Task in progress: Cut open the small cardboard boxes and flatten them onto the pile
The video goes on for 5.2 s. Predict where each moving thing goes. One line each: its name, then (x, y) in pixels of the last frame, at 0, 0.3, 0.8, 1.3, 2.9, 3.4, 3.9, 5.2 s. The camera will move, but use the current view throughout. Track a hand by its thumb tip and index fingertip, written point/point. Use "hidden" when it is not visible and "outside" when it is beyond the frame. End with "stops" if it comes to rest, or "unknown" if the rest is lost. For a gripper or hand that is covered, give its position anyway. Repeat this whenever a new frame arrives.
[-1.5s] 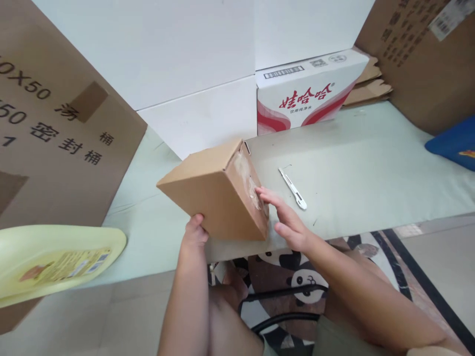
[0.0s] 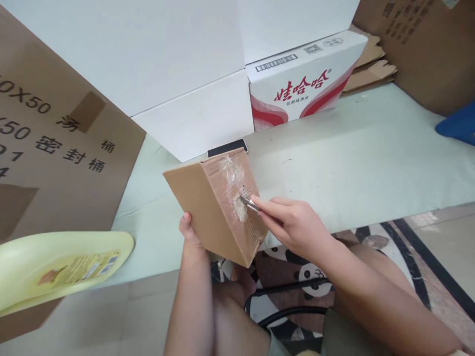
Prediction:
small brown cardboard box: (217, 206) (210, 195) (221, 207) (211, 181) (226, 199) (254, 191) (248, 184) (239, 208)
white utility knife: (251, 205) (255, 219) (306, 185) (286, 191) hidden hidden hidden hidden
left hand: (183, 213)/(206, 199) (179, 209)/(198, 195) (187, 208)/(215, 201) (186, 199)/(209, 185) unknown
right hand: (264, 211)/(247, 199) (261, 222)/(250, 219) (302, 192)/(287, 190) (274, 199)/(269, 184) (277, 196)/(276, 179) (282, 191)/(284, 176) (287, 191)/(277, 178) (284, 205)/(274, 190)

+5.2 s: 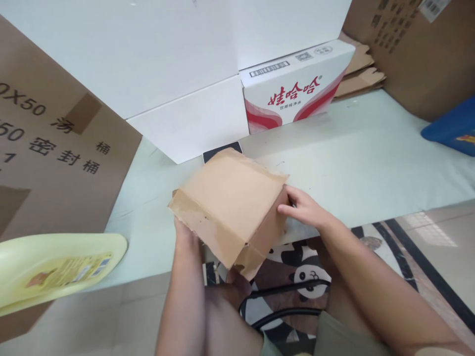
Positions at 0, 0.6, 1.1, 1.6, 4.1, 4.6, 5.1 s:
small brown cardboard box: (232, 210) (230, 211) (228, 201) (220, 210) (306, 272) (309, 287) (261, 268)
right hand: (275, 208)/(267, 192) (273, 198)/(275, 187) (281, 184)/(284, 188) (273, 195)/(273, 193) unknown

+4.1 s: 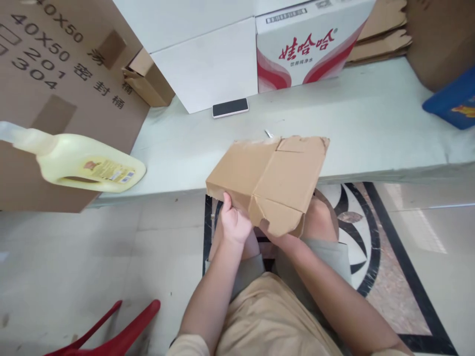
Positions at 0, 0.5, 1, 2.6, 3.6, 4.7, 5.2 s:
small brown cardboard box: (269, 181) (269, 191) (239, 179) (375, 10) stops
small brown cardboard box: (151, 81) (151, 81) (151, 81) (151, 81) (151, 81) (179, 127) (222, 135)
left hand: (226, 193)/(242, 185) (238, 193)/(251, 186) (206, 178)/(220, 171) (236, 161)/(233, 155) (181, 123)/(185, 119) (198, 152)/(202, 153) (217, 154)/(223, 148)

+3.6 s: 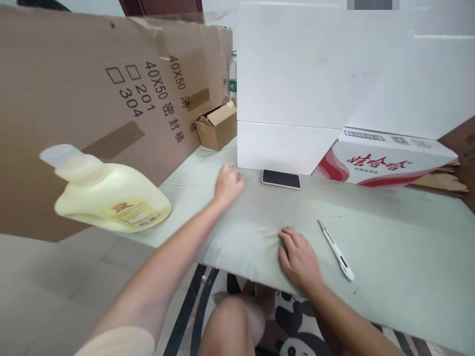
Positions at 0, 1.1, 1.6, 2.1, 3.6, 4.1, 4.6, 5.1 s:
white utility knife: (337, 251) (337, 251) (337, 251) (337, 251) (337, 251) (337, 251) (354, 242) outside
small brown cardboard box: (217, 127) (259, 208) (322, 247) (307, 235) (305, 225) (302, 231) (330, 265) (366, 278)
left hand: (240, 183)/(245, 179) (287, 262)/(289, 262) (334, 297)/(355, 301) unknown
right hand: (282, 247)/(277, 236) (288, 244)/(282, 237) (358, 349)/(335, 314) (332, 293)/(341, 259) (341, 284)/(332, 268) (355, 267)/(343, 258) (359, 253)/(351, 252) outside/(453, 246)

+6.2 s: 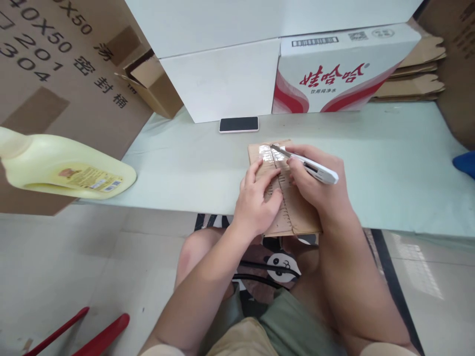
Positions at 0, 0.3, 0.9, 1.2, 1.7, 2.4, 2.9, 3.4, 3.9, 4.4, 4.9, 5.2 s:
white utility knife: (308, 165) (301, 172) (304, 172) (316, 174) (313, 175) (318, 181) (330, 182) (440, 163) (409, 145) (397, 140) (391, 141) (428, 144)
small brown cardboard box: (286, 193) (286, 191) (285, 193) (287, 193) (285, 194) (285, 193) (286, 192) (285, 206) (293, 210) (293, 210) (291, 207) (288, 206)
left hand: (276, 190)/(281, 171) (275, 189)/(281, 170) (274, 188)/(272, 165) (275, 189)/(273, 164) (274, 188)/(273, 163) (273, 187)/(272, 164) (282, 200)/(266, 157) (275, 211)/(278, 166) (283, 219)/(288, 174) (283, 217)/(288, 173) (283, 215)/(287, 172) (278, 209)/(274, 168)
right hand: (291, 160)/(281, 154) (284, 167)/(278, 161) (289, 168)/(280, 162) (296, 168)/(287, 167) (294, 167)/(285, 161) (296, 174)/(286, 174) (303, 173)/(292, 172) (366, 139)/(347, 145) (343, 156)/(347, 172) (336, 148)/(336, 166) (327, 149)/(329, 167) (357, 140)/(341, 152)

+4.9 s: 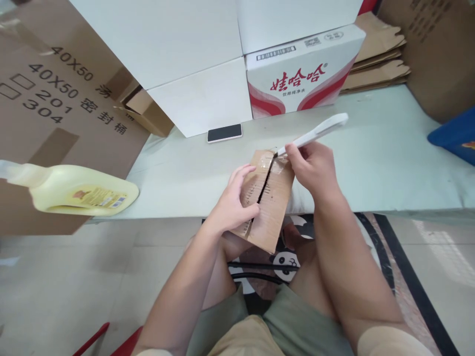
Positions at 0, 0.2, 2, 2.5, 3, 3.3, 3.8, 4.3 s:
white utility knife: (313, 133) (339, 132) (291, 161) stops
small brown cardboard box: (263, 200) (262, 200) (221, 175) (230, 173) (227, 189) (214, 179) (259, 123) (405, 94)
left hand: (257, 208)/(257, 170) (252, 204)/(247, 168) (173, 199)/(184, 182) (201, 196)/(201, 197) (183, 184)/(200, 187) (164, 190)/(183, 182) (204, 188)/(201, 177) (224, 195)/(226, 187)
right hand: (286, 146)/(292, 161) (308, 135)/(300, 146) (247, 201)/(255, 149) (263, 164)/(261, 168) (267, 167)/(265, 171) (269, 162)/(272, 155) (302, 151)/(301, 151) (423, 141)/(404, 151)

